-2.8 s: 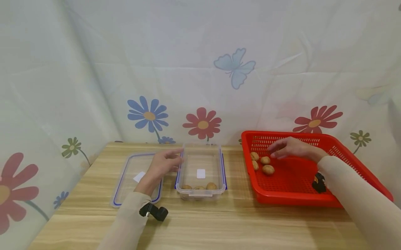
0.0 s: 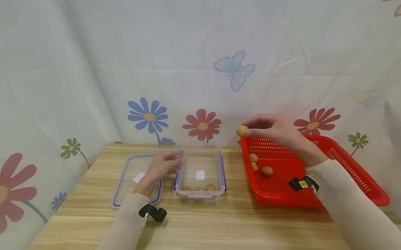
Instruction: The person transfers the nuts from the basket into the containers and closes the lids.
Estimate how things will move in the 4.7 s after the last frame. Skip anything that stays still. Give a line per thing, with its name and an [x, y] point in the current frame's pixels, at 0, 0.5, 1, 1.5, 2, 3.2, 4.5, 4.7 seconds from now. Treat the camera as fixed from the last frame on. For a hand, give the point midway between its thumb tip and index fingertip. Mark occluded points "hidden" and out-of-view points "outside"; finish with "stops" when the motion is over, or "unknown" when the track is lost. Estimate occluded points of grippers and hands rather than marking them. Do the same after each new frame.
light brown walnut: [242, 131] [220, 142] [202, 153] [192, 164] [189, 175] [189, 181] stops
right hand: [239, 130] [217, 141] [199, 151] [189, 161] [183, 173] [184, 179] [186, 170] [190, 165]

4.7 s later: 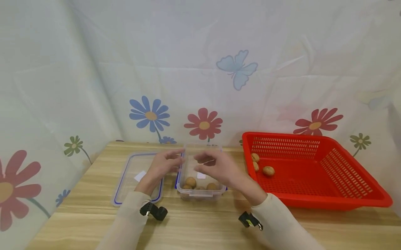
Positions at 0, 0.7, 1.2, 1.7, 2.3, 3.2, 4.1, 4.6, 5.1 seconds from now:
light brown walnut: [268, 171] [268, 171] [268, 171] [268, 171] [268, 171] [268, 171] [268, 166] [266, 148] [256, 139]
right hand: [191, 163] [222, 138] [240, 129] [250, 133] [258, 146] [261, 162] [260, 164] [259, 146] [252, 138]

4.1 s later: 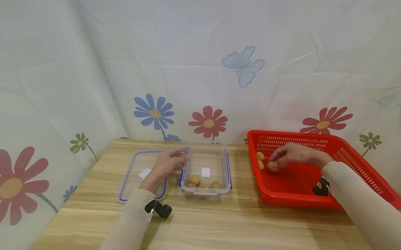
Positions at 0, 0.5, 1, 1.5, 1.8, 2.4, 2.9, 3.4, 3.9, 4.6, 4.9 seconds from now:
light brown walnut: [273, 166] [271, 148] [261, 140] [244, 142] [233, 148] [217, 153] [208, 160] [202, 171] [202, 176] [204, 179] [205, 180]
right hand: [265, 163] [264, 145] [257, 137] [240, 141] [229, 146] [213, 151] [203, 159] [197, 169] [197, 174] stops

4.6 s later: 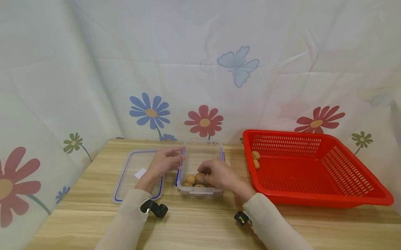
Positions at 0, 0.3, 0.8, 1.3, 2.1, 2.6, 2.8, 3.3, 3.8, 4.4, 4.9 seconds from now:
right hand: [195, 175] [194, 174] [193, 171] [201, 156] [250, 127] [256, 135] [255, 141] [252, 152] [249, 159] [251, 166] [250, 166]

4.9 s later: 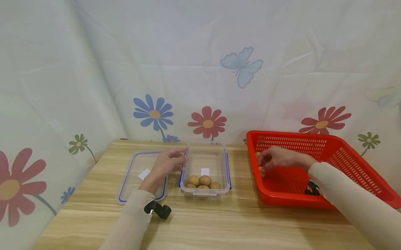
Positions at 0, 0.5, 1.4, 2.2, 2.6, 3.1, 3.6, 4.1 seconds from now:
light brown walnut: [261, 171] [262, 165] [261, 140] [241, 136] [227, 141] [212, 148] [197, 160] [194, 166]
right hand: [253, 168] [254, 161] [256, 136] [239, 133] [226, 139] [210, 146] [195, 158] [190, 163]

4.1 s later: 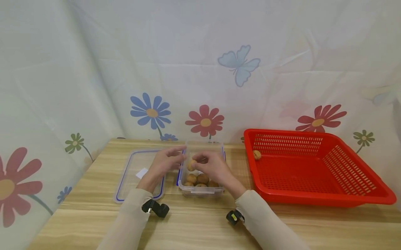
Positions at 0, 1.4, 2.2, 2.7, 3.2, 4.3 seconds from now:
right hand: [188, 162] [190, 166] [191, 158] [200, 146] [224, 133] [249, 136]

